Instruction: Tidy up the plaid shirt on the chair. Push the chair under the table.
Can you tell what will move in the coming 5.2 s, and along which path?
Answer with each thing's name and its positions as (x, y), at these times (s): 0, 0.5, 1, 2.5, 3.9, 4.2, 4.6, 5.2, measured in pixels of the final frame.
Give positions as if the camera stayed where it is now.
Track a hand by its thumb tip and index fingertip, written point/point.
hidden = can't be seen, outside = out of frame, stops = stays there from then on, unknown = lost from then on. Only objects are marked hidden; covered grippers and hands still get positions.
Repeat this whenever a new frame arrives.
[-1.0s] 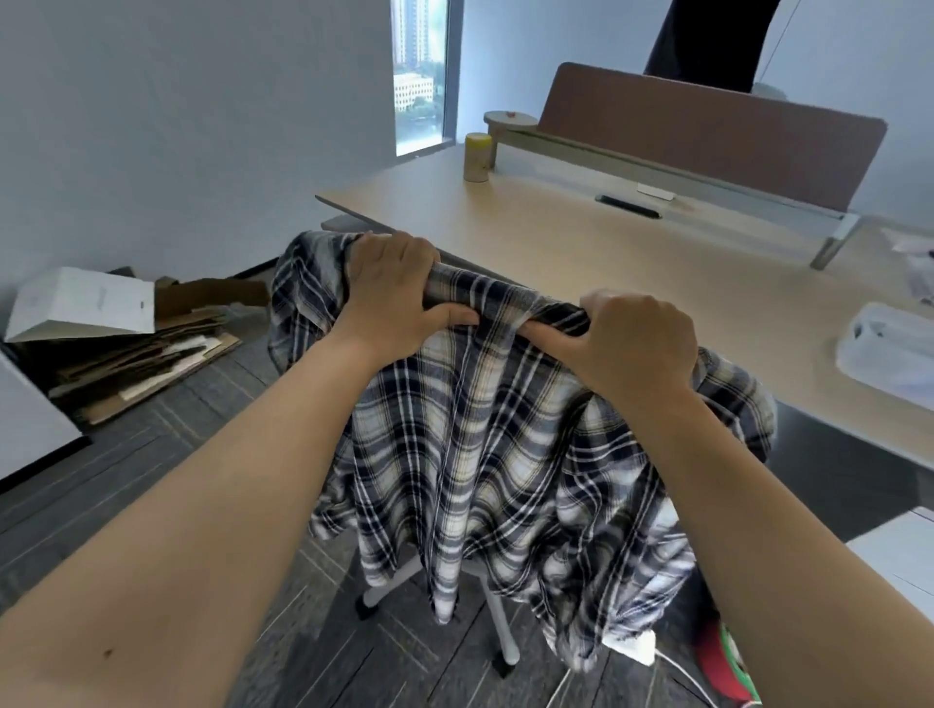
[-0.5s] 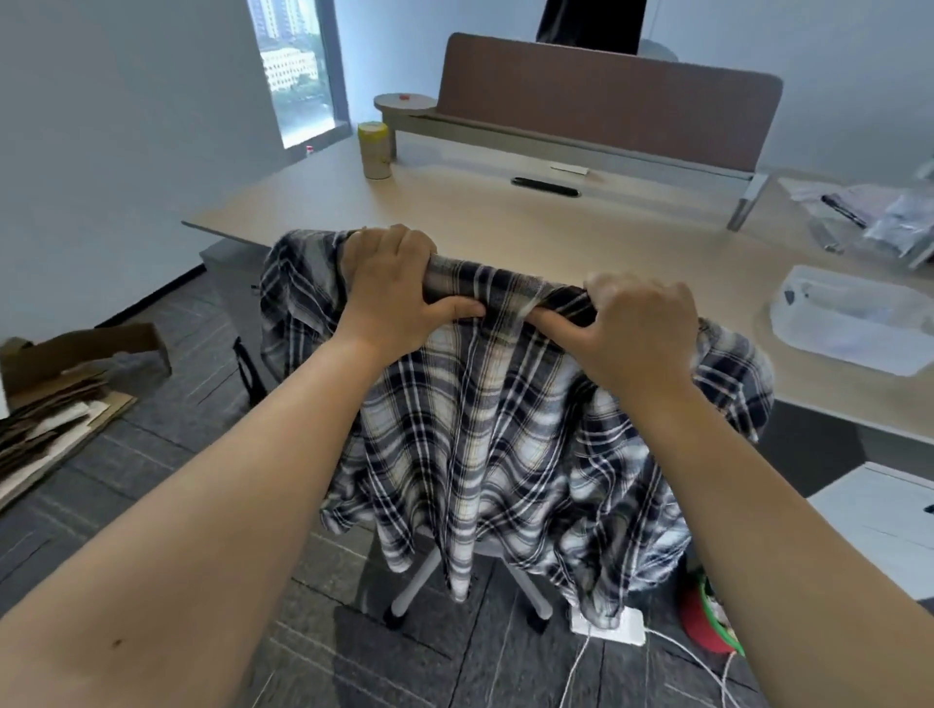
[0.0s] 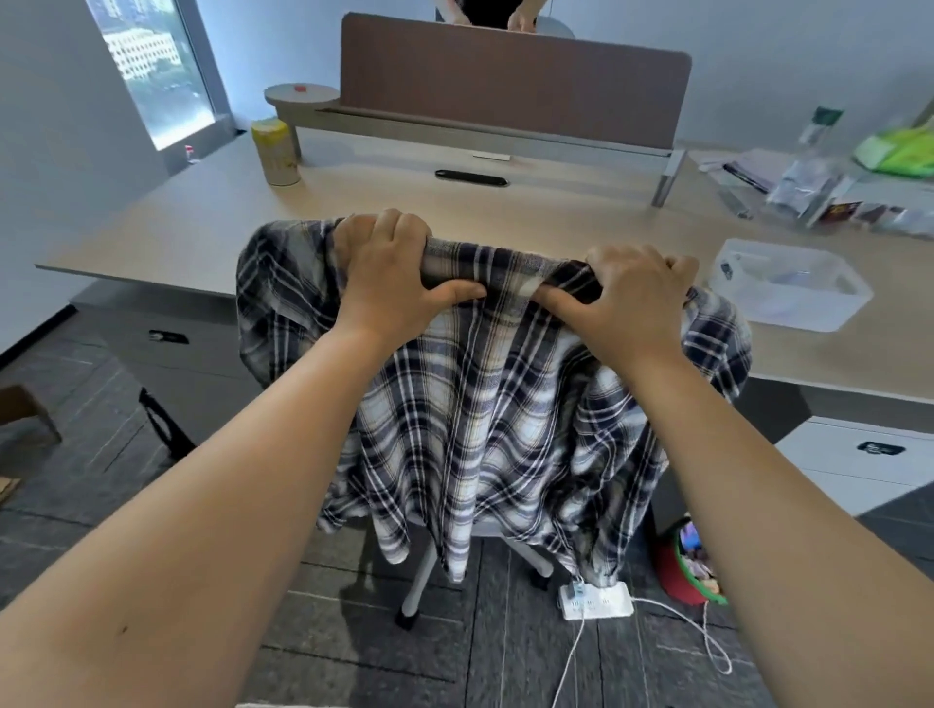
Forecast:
office chair draped with a plaid shirt: (482, 394) (480, 363) (516, 420) hidden hidden hidden hidden hidden
left hand: (479, 278)/(428, 245) (481, 262)/(447, 219) (631, 293)/(624, 273) unknown
right hand: (525, 282)/(595, 293) (542, 256)/(601, 267) (736, 310)/(728, 320) unknown

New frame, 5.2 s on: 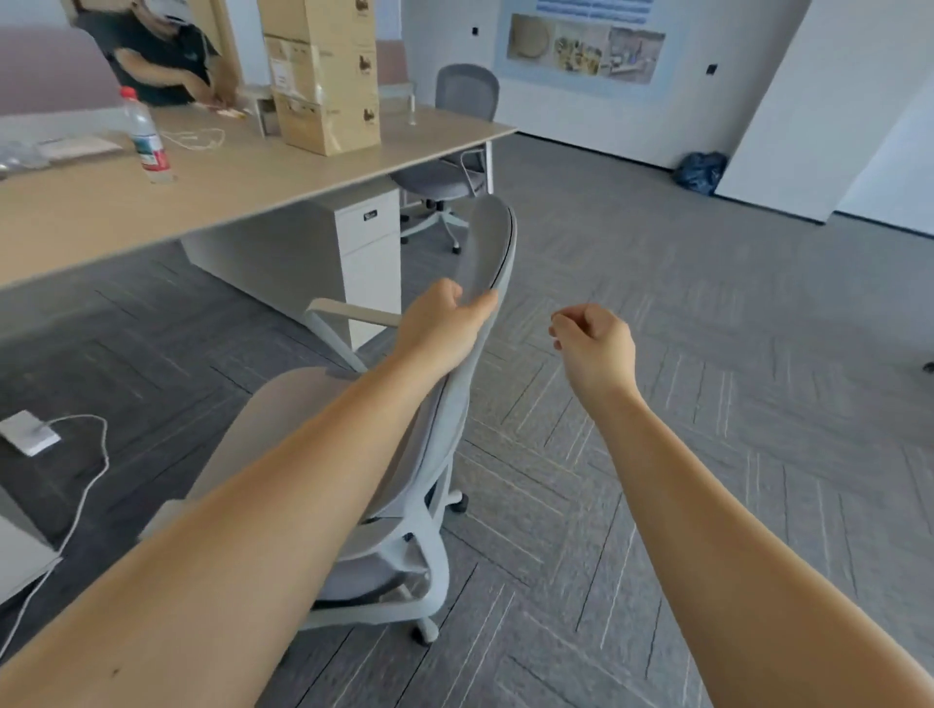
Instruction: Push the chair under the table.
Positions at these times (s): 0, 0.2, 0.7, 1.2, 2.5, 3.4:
gray mesh office chair: (387, 431) (415, 449) (436, 425) (422, 409) (222, 281) (183, 194)
left hand: (494, 286)/(470, 310) (458, 323)/(449, 313) (412, 306)/(371, 293) (421, 310)/(369, 337) (193, 213)/(138, 232) (132, 143)/(91, 164)
right hand: (562, 317)/(546, 322) (577, 308)/(560, 314) (503, 280)/(499, 264) (477, 250)/(490, 289) (256, 177)/(277, 205) (178, 123)/(202, 142)

